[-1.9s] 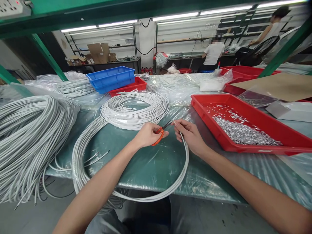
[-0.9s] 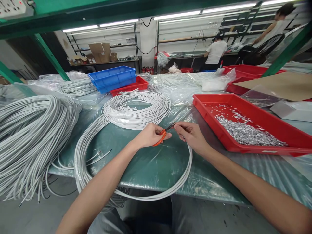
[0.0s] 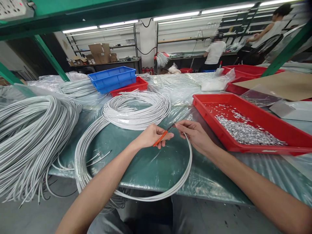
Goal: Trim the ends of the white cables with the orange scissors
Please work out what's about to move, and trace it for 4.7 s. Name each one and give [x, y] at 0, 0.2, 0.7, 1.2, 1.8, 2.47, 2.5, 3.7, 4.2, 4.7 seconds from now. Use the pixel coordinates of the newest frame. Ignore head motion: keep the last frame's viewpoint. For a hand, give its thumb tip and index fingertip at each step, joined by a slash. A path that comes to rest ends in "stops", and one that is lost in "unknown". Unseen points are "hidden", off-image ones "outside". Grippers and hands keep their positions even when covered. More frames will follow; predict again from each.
orange scissors: [163, 135] [164, 135] [163, 136] [163, 136] [164, 136] [164, 136] [164, 136] [163, 130] stops
left hand: [176, 137]/[168, 143] [176, 137]/[170, 143] [176, 137]/[168, 143] [177, 138]/[169, 144] [178, 138]/[170, 144] [176, 139]/[164, 144] [176, 139]/[164, 144] [175, 129]/[170, 132] [174, 130]/[169, 130] [169, 131]/[168, 132]
right hand: [176, 124]/[175, 128] [175, 124]/[176, 127] [176, 123]/[174, 129] [174, 126]/[176, 130] [177, 127]/[177, 131] [175, 127]/[174, 133] [175, 127]/[174, 133] [173, 130]/[175, 137] [171, 129]/[171, 133] [170, 127]/[170, 135]

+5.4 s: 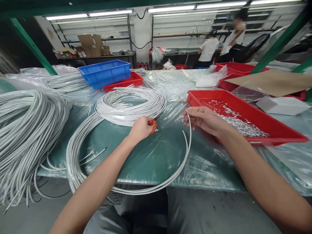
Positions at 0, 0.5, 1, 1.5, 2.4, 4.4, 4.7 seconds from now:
left hand: [153, 126]/[152, 130] [152, 127]/[150, 128] [152, 127]/[151, 129] [159, 126]/[155, 131] [169, 125]/[163, 128] [163, 129]/[160, 132] [162, 127]/[158, 130]
right hand: [185, 112]/[184, 116] [178, 121]/[180, 125] [180, 134]/[193, 140] [170, 134]/[176, 138] [164, 129]/[162, 119] unknown

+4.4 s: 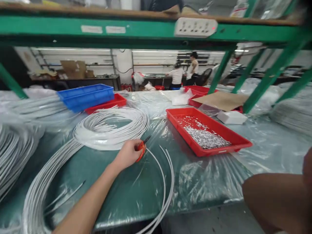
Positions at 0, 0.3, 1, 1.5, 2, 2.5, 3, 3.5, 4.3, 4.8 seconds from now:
orange scissors: [142, 148] [141, 149] [139, 148] [138, 149] [144, 153] [144, 153] [143, 153] stops
white cable: [164, 189] [166, 192] [166, 192] [166, 196] [164, 190] stops
left hand: [147, 153]/[145, 157] [145, 151]/[142, 155] [142, 150]/[142, 151] [146, 148]/[143, 152] [151, 154]/[142, 158] [153, 154]/[145, 160] [152, 153]/[143, 160] stops

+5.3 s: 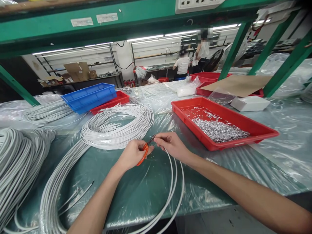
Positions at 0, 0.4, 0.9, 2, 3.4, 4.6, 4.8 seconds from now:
orange scissors: [145, 150] [146, 150] [146, 149] [142, 143] stops
left hand: [154, 149]/[145, 156] [154, 150]/[145, 156] [156, 148]/[147, 156] [153, 140]/[149, 144] [150, 145]/[149, 144] [155, 143]/[149, 147] [155, 143]/[149, 146]
right hand: [153, 139]/[153, 143] [153, 139]/[155, 145] [153, 137]/[153, 144] [153, 137]/[153, 143] [151, 142]/[154, 147] [151, 140]/[154, 150] [151, 141]/[155, 150]

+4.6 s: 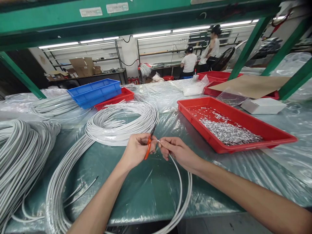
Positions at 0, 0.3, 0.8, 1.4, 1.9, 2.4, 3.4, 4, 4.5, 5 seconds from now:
left hand: [162, 142]/[156, 146] [162, 142]/[156, 145] [153, 151]/[152, 153] [153, 150]/[150, 153] [155, 151]/[150, 155] [153, 152]/[154, 157] [155, 151]/[153, 158] [159, 143]/[155, 149] [162, 142]/[158, 144] [163, 144]/[158, 144]
right hand: [158, 139]/[161, 150] [158, 140]/[162, 149] [164, 131]/[165, 139] [163, 136]/[164, 144] [162, 138]/[162, 146] [161, 138]/[167, 143] [162, 136]/[161, 142] [162, 137]/[163, 142] [162, 144]/[158, 146] [160, 142]/[160, 148]

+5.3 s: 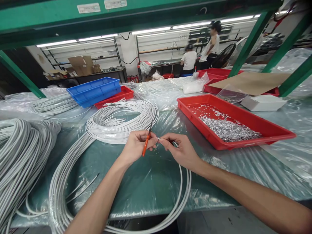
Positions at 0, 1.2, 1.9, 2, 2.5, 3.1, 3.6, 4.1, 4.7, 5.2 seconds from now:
orange scissors: [147, 140] [149, 142] [148, 143] [147, 143] [147, 139] [152, 145] stops
left hand: [163, 141]/[158, 141] [162, 143]/[156, 145] [163, 146]/[157, 147] [162, 145]/[158, 145] [157, 138]/[154, 140] [152, 148]/[150, 150] [153, 148]/[148, 150] [156, 150]/[154, 156] [157, 150]/[153, 155] [157, 150]/[151, 154]
right hand: [160, 139]/[162, 149] [158, 140]/[159, 147] [159, 142]/[161, 150] [159, 141]/[160, 150] [160, 134]/[160, 142] [162, 137]/[164, 145] [163, 133]/[167, 141] [163, 135]/[164, 144] stops

